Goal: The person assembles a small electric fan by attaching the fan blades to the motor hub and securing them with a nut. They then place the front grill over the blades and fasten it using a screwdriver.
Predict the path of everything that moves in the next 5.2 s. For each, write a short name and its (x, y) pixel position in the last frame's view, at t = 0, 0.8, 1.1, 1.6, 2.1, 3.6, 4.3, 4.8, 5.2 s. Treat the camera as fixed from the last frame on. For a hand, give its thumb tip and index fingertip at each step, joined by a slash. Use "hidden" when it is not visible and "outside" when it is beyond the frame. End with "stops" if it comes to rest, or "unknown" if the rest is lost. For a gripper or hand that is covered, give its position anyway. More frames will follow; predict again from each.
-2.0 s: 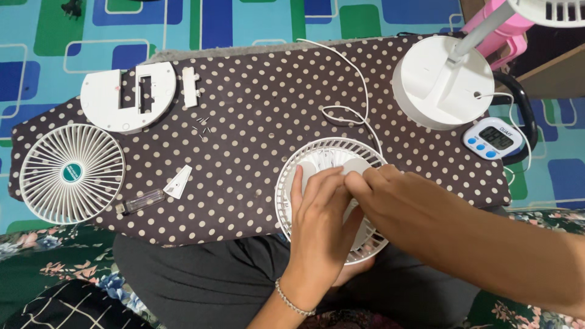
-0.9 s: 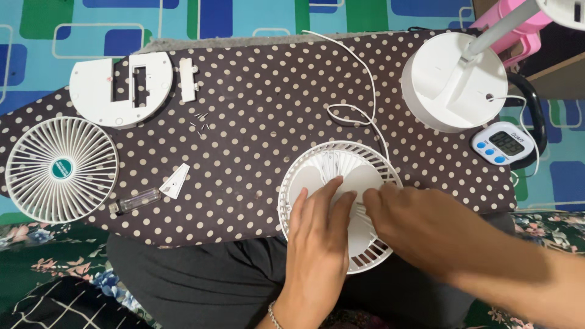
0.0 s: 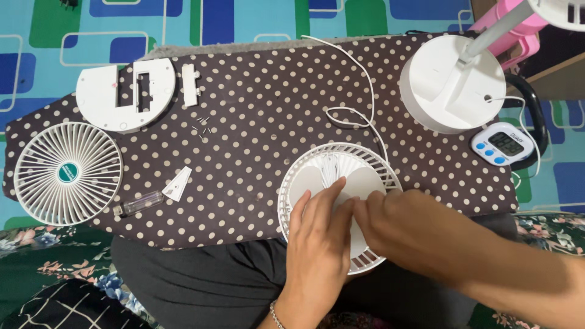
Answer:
left hand: (342, 226)/(352, 199) (349, 227)/(352, 201) (347, 224)/(349, 200) (340, 221)/(349, 193) (348, 227)/(357, 204) (360, 249)/(358, 209) (347, 231)/(350, 200) (342, 230)/(348, 199) (339, 233)/(347, 200)
right hand: (387, 226)/(385, 214) (401, 220)/(389, 204) (391, 223)/(381, 209) (382, 217)/(379, 205) (370, 215)/(380, 208) (408, 218)/(401, 209) (411, 230)/(385, 205) (407, 227)/(383, 202) (404, 219)/(396, 210)

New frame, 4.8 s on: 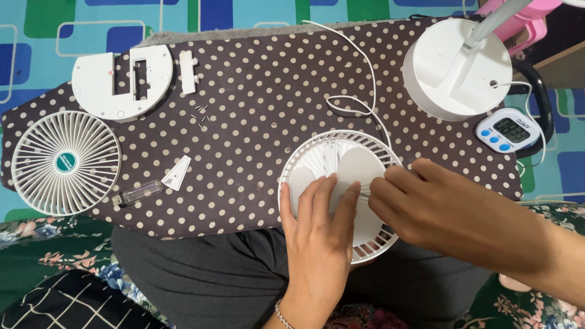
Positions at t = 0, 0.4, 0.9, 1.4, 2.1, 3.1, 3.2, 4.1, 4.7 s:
left hand: (344, 215)/(351, 183) (342, 218)/(350, 184) (370, 257)/(358, 187) (379, 260)/(357, 189) (351, 219)/(356, 190) (343, 222)/(354, 193) (341, 225)/(351, 194) (366, 252)/(345, 187) (343, 223)/(347, 189)
right hand: (411, 211)/(387, 186) (407, 203)/(399, 195) (386, 200)/(389, 195) (415, 199)/(403, 187) (399, 216)/(390, 199) (392, 212)/(390, 197) (391, 211)/(388, 201) (385, 199)/(389, 191) (402, 206)/(393, 201)

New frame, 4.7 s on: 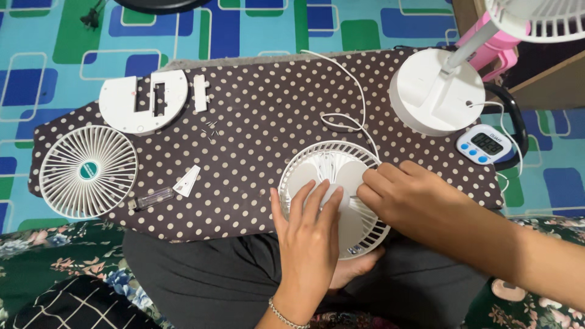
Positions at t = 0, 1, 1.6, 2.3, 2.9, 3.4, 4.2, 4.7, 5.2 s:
left hand: (334, 218)/(338, 188) (340, 220)/(338, 187) (331, 220)/(336, 189) (338, 219)/(342, 193) (336, 218)/(341, 193) (337, 218)/(341, 190) (335, 219)/(339, 188) (334, 216)/(338, 190) (363, 244)/(341, 192)
right hand: (386, 203)/(378, 197) (382, 195)/(372, 184) (382, 202)/(367, 193) (371, 198)/(386, 199) (384, 207)/(379, 196) (390, 206)/(381, 196) (374, 206)/(370, 198) (372, 204)/(359, 189) (357, 191)/(368, 186)

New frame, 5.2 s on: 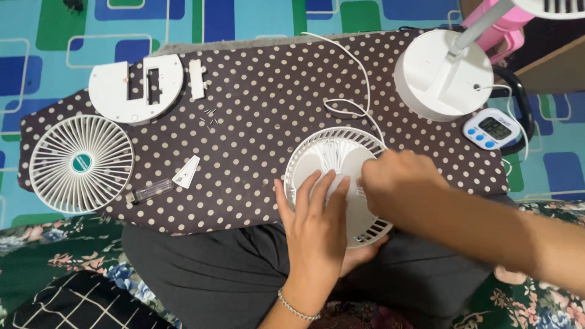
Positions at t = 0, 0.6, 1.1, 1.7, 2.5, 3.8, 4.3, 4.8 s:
white fan head with blades and cord: (340, 187) (353, 198) (345, 177) (349, 161) (353, 170) stops
black-handled screwdriver: hidden (420, 188) (421, 177) (433, 167) hidden (223, 121) (239, 135) (323, 178)
left hand: (369, 235)/(346, 182) (317, 177)/(299, 134) (293, 176)/(287, 152) (305, 168)/(283, 138) (235, 180)/(221, 165) (209, 169)/(195, 153) (221, 167)/(214, 156) (301, 195)/(300, 184)
right hand: (362, 181)/(372, 175) (403, 205)/(411, 207) (388, 193)/(401, 185) (401, 179)/(415, 178) (288, 192)/(283, 185) (228, 129)/(232, 120) (235, 145)/(241, 138) (311, 193)/(306, 191)

